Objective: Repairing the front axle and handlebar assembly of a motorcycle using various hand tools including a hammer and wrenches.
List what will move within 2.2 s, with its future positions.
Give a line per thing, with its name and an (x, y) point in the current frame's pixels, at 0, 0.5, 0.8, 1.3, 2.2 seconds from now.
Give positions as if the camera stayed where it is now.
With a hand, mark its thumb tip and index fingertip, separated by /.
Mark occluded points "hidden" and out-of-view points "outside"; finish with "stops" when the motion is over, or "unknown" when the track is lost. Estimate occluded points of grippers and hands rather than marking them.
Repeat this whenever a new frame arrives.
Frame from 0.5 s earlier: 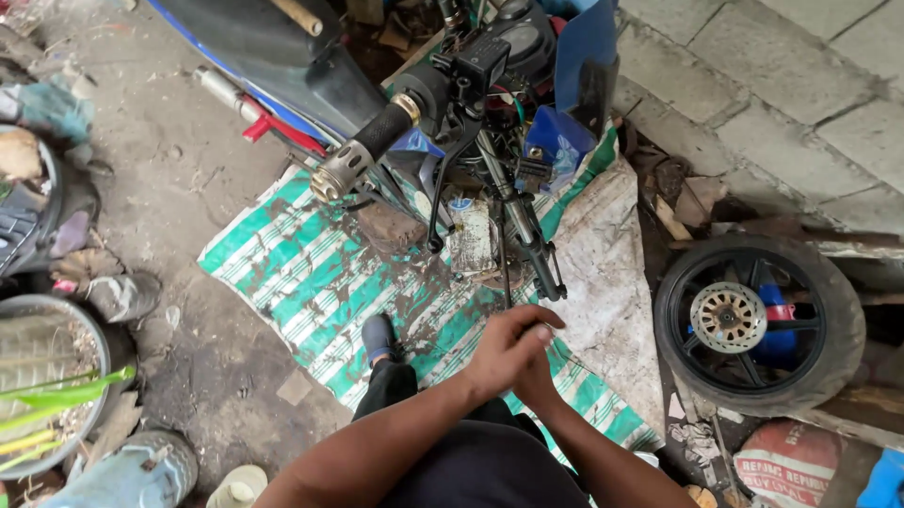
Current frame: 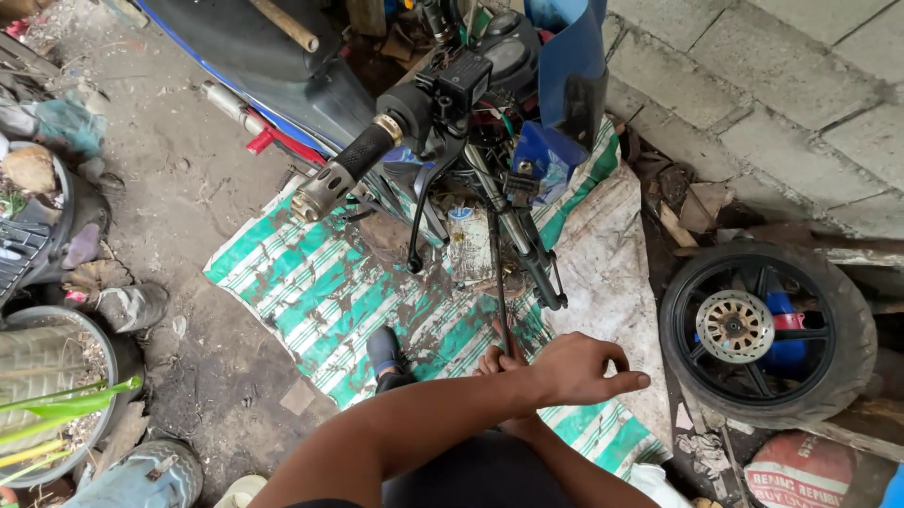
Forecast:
black T-handle socket wrench: (503, 313) (501, 324) (502, 332) (503, 324) (499, 316)
left hand: (646, 378)/(621, 377) (501, 334)/(485, 344) (474, 383)/(455, 398) (475, 376)/(452, 396) (492, 369)/(457, 379)
right hand: (513, 339)/(502, 341) (518, 341)/(497, 350) (502, 367)/(489, 381) (527, 373)/(525, 381) (486, 374)/(498, 380)

